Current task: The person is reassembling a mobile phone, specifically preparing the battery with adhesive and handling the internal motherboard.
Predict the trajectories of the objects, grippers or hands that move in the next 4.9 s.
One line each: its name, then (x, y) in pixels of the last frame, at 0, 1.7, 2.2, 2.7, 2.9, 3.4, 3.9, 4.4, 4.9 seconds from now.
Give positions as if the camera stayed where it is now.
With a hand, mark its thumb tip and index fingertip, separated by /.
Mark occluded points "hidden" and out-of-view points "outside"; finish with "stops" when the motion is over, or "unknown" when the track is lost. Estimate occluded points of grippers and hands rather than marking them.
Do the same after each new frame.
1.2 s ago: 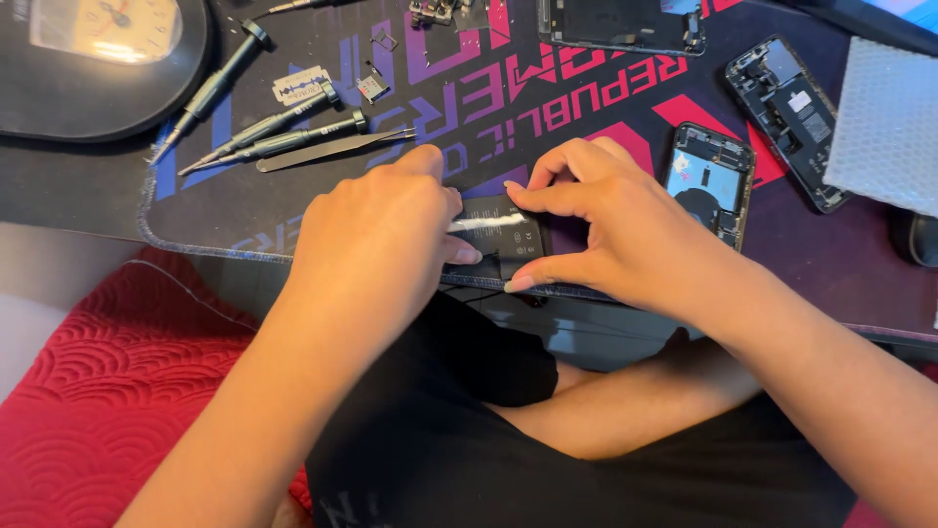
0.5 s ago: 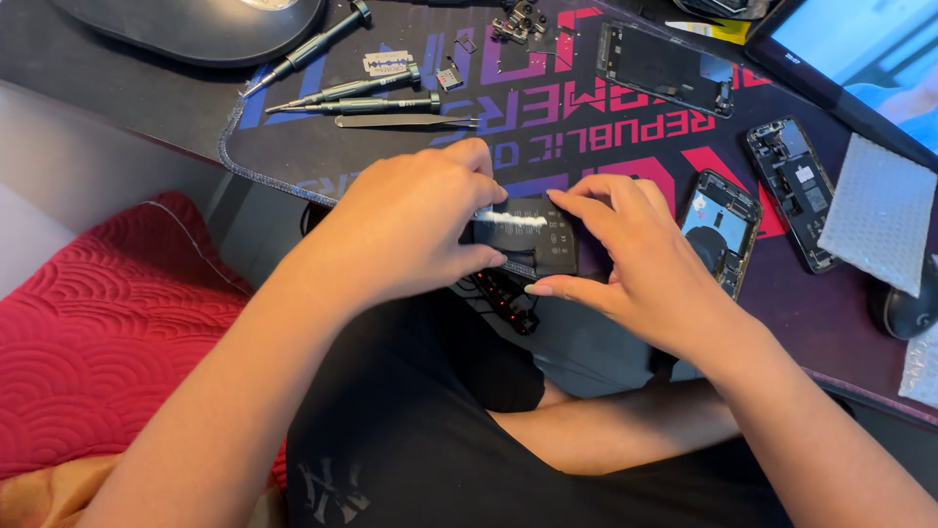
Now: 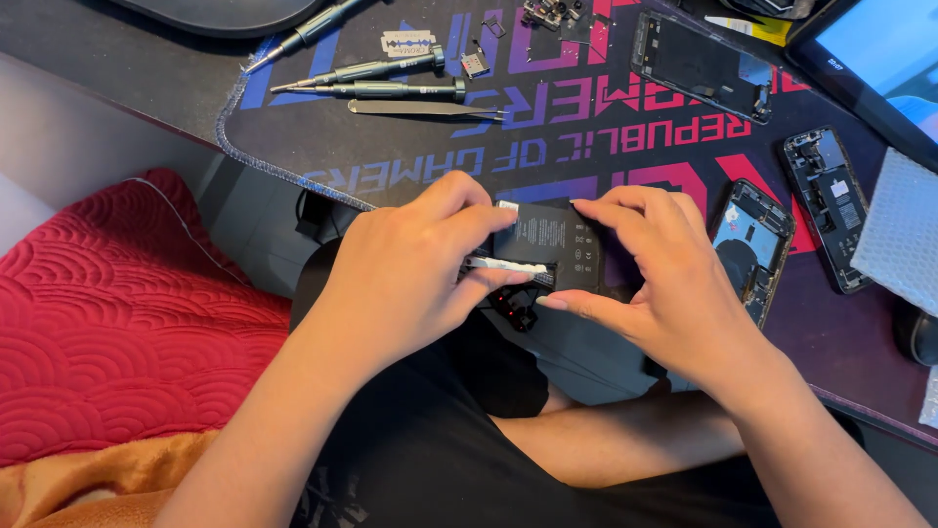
black L-shaped phone battery: (548, 246) (743, 203) stops
silver tweezers with perforated handle: (498, 265) hidden hidden outside outside outside (615, 516) (595, 474) (598, 474)
right hand: (557, 308)/(580, 210) outside outside outside outside outside (726, 456)/(717, 475) (573, 470)/(589, 489) (578, 476)/(586, 483)

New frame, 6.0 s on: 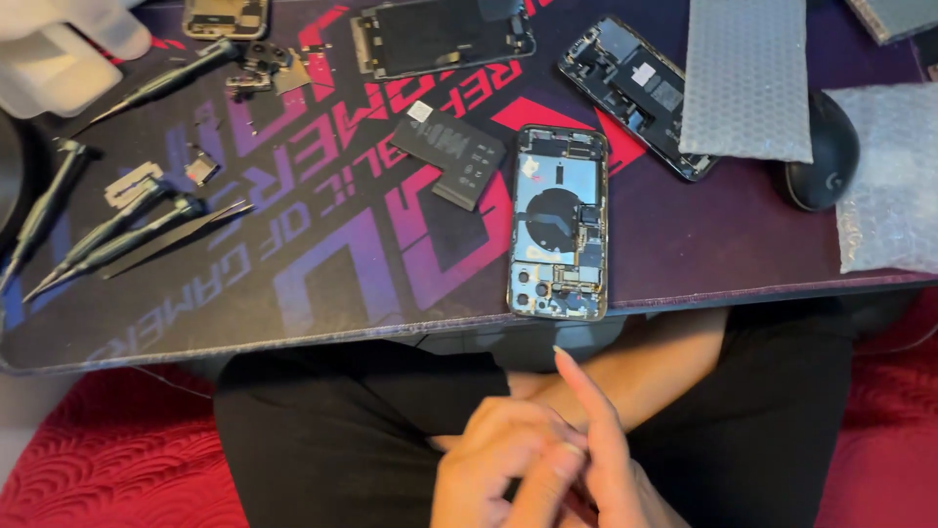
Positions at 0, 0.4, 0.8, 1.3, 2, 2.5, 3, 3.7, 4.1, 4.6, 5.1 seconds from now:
open phone chassis with round charging coil: (560, 223) (560, 223) (543, 223) (541, 225) (546, 223) (546, 223) (566, 220) (566, 227) (573, 225) (572, 227) (565, 229)
silver tweezers with perforated handle: (572, 364) (492, 299) (499, 285) (506, 272) (513, 266) (508, 267) (518, 269) (521, 273) (527, 267) (527, 269) (534, 273)
left hand: (571, 465)/(580, 462) (469, 321)/(475, 297) (494, 295)/(486, 259) (489, 300)/(487, 259) (479, 289)/(489, 251) (477, 297)/(488, 254) (475, 299)/(498, 251) (488, 309)/(504, 247) (494, 302)/(512, 246) (488, 299)/(512, 253) (496, 309)/(516, 277)
right hand: (552, 464)/(558, 367) (531, 366)/(633, 264) (501, 313)/(621, 230) (498, 323)/(622, 237) (498, 321)/(626, 233) (497, 320)/(625, 232) (510, 313)/(639, 223) (510, 316)/(642, 230) (511, 317)/(651, 230) (510, 318)/(647, 228) (509, 322)/(640, 234)

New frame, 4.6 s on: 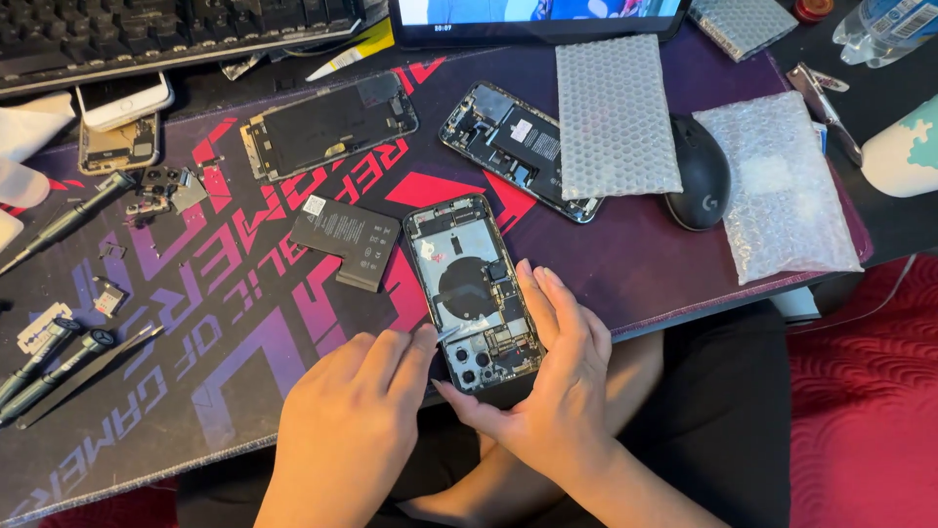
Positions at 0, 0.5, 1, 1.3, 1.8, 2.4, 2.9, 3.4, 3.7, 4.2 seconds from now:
silver tweezers with perforated handle: (444, 336) (453, 338) (449, 342) (450, 338) (449, 349) (425, 360) (443, 348) (459, 338) (438, 353) (446, 349)
left hand: (410, 374)/(425, 324) (420, 382)/(433, 348) (413, 392)/(432, 347) (420, 390)/(428, 329) (426, 373)/(433, 354) (433, 374)/(439, 366) (434, 372)/(435, 355) (429, 391)/(429, 355) (442, 367)/(445, 350) (441, 371)/(443, 348)
right hand: (439, 386)/(551, 280) (440, 389)/(546, 285) (439, 380)/(547, 279) (438, 382)/(550, 279) (440, 389)/(539, 286) (446, 388)/(535, 287) (446, 396)/(532, 284) (444, 398)/(534, 284) (441, 391)/(533, 287) (442, 390)/(541, 280)

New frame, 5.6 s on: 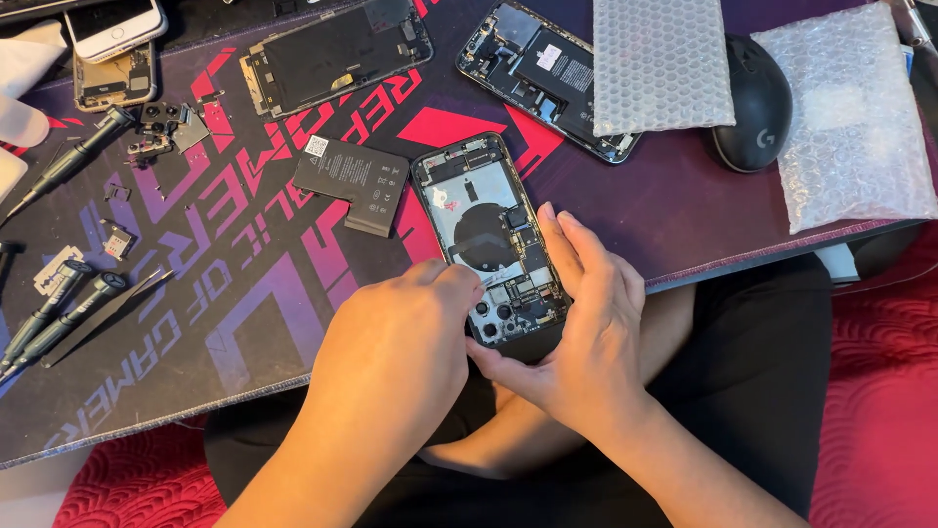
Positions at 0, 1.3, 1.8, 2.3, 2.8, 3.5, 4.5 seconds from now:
open phone chassis with round charging coil: (490, 239) (485, 241) (485, 242) (485, 256) stops
silver tweezers with perforated handle: (487, 283) (483, 283) (480, 262) (421, 233) (426, 234) (431, 234) (413, 240)
left hand: (451, 327)/(462, 297) (452, 300)/(460, 299) (458, 279)/(470, 284) (405, 285)/(401, 245) (434, 290)/(422, 255) (426, 258)/(416, 263) (415, 254)/(411, 238)
right hand: (467, 338)/(570, 224) (463, 339)/(564, 226) (463, 340)/(566, 226) (445, 362)/(555, 250) (451, 348)/(553, 257) (448, 353)/(555, 254) (441, 347)/(555, 249)

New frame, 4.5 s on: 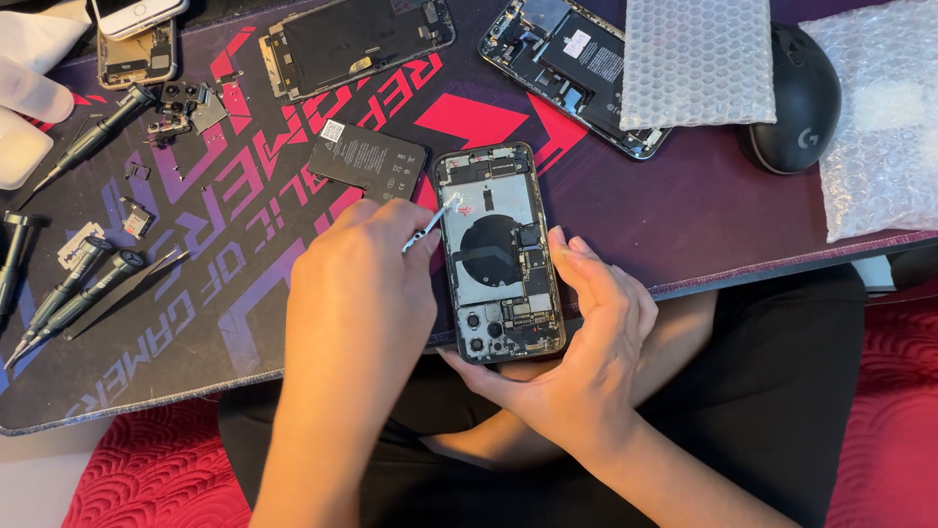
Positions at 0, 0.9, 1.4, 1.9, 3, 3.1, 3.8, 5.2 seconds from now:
silver tweezers with perforated handle: (422, 232) (407, 234) (411, 234) (436, 229) (447, 221) (421, 246) (443, 223) (432, 248)
left hand: (424, 246)/(421, 229) (406, 253)/(411, 223) (405, 255)/(412, 231) (436, 255)/(426, 230) (431, 233)/(424, 240) (438, 252)/(431, 240) (431, 251)/(429, 240) (447, 252)/(436, 245)

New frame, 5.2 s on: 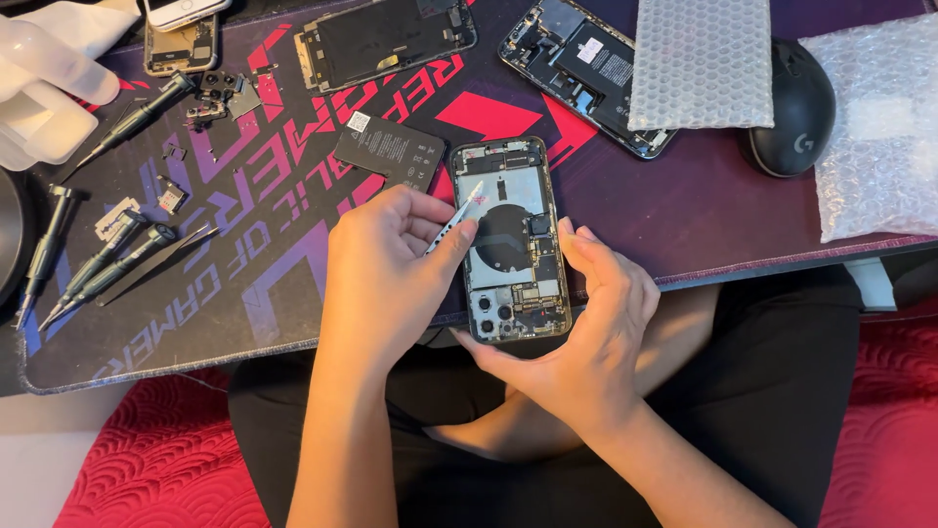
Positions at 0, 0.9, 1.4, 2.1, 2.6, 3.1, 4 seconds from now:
left hand: (462, 232)/(452, 225) (434, 222)/(447, 241) (451, 242)/(435, 244) (466, 274)/(441, 246) (439, 265)/(432, 247) (421, 258)/(430, 226) (421, 261)/(426, 236)
right hand: (464, 326)/(579, 235) (476, 334)/(547, 233) (473, 341)/(478, 269) (476, 342)/(484, 266) (474, 341)/(481, 266) stops

